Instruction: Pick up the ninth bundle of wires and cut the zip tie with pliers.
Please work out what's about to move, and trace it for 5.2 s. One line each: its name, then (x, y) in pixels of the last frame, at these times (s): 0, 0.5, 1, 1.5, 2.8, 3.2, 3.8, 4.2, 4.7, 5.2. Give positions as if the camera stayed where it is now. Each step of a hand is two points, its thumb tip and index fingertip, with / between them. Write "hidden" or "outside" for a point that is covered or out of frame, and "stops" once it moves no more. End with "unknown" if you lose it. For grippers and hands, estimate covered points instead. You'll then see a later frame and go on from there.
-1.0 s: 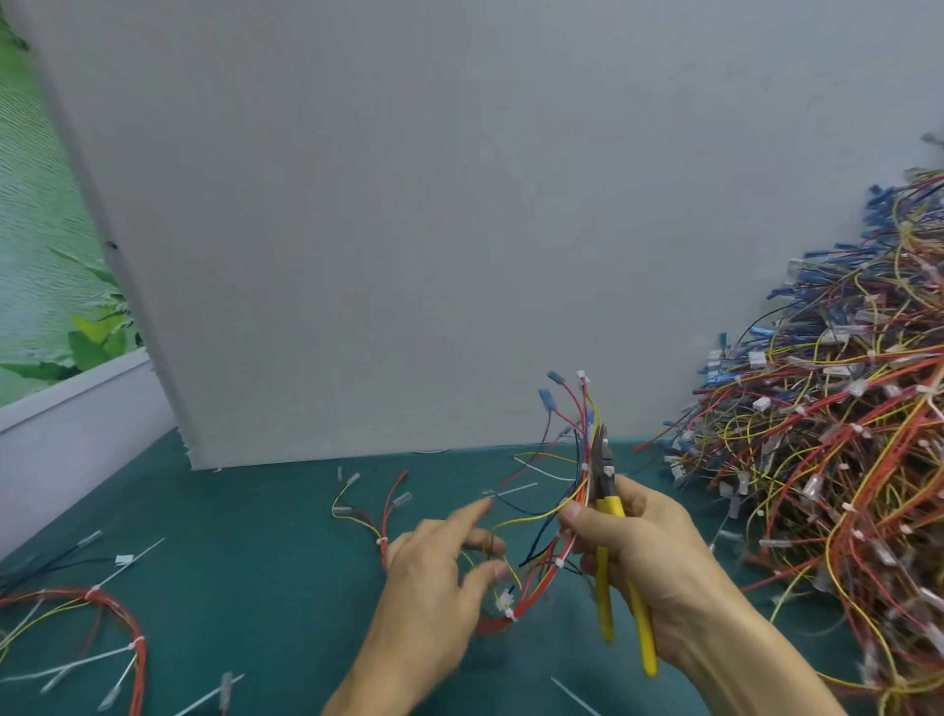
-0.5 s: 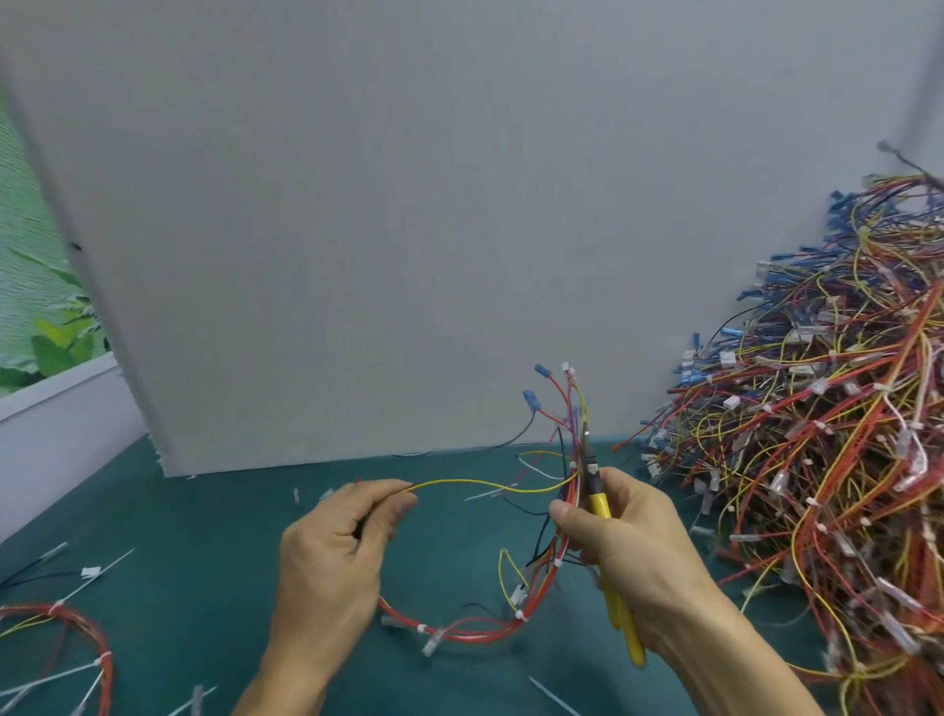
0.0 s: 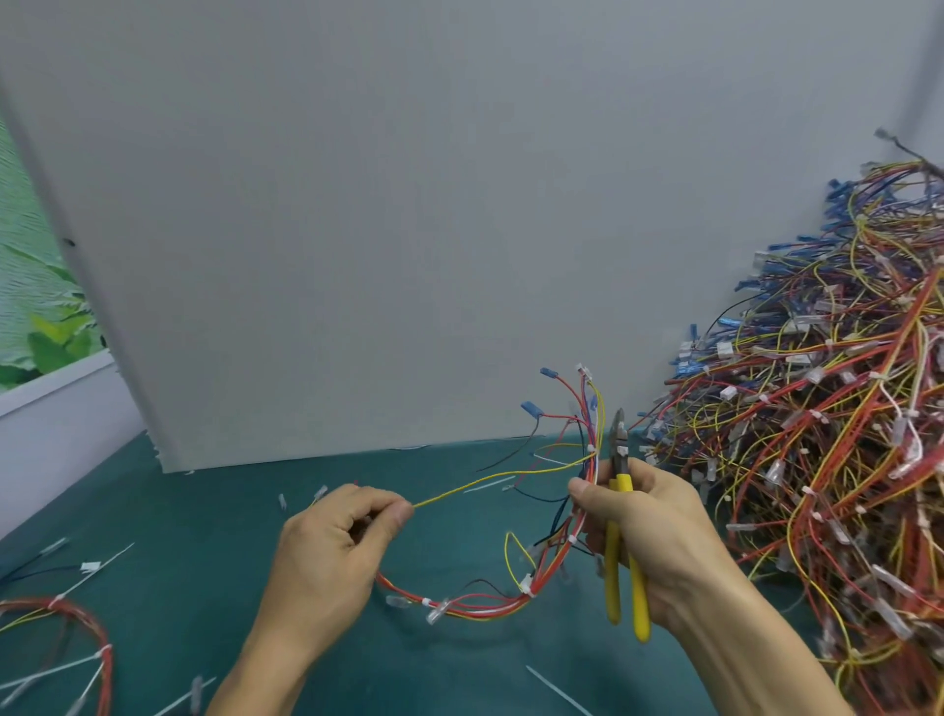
red and yellow wire bundle with blue connectors: (524, 590) (473, 547) (421, 530) (494, 540) (822, 357) hidden hidden hidden hidden hidden
yellow-handled cutting pliers: (622, 505) (552, 519) (556, 518) (553, 513) (902, 106) (881, 161) (854, 231) (839, 271) outside outside
left hand: (403, 509)/(413, 523) (499, 554)/(498, 551) (424, 491)/(457, 495) (498, 537)/(515, 514) (686, 611)/(699, 534) unknown
right hand: (564, 484)/(577, 485) (501, 526)/(487, 497) (502, 482)/(507, 500) (503, 477)/(513, 510) (869, 69)/(879, 94) unknown

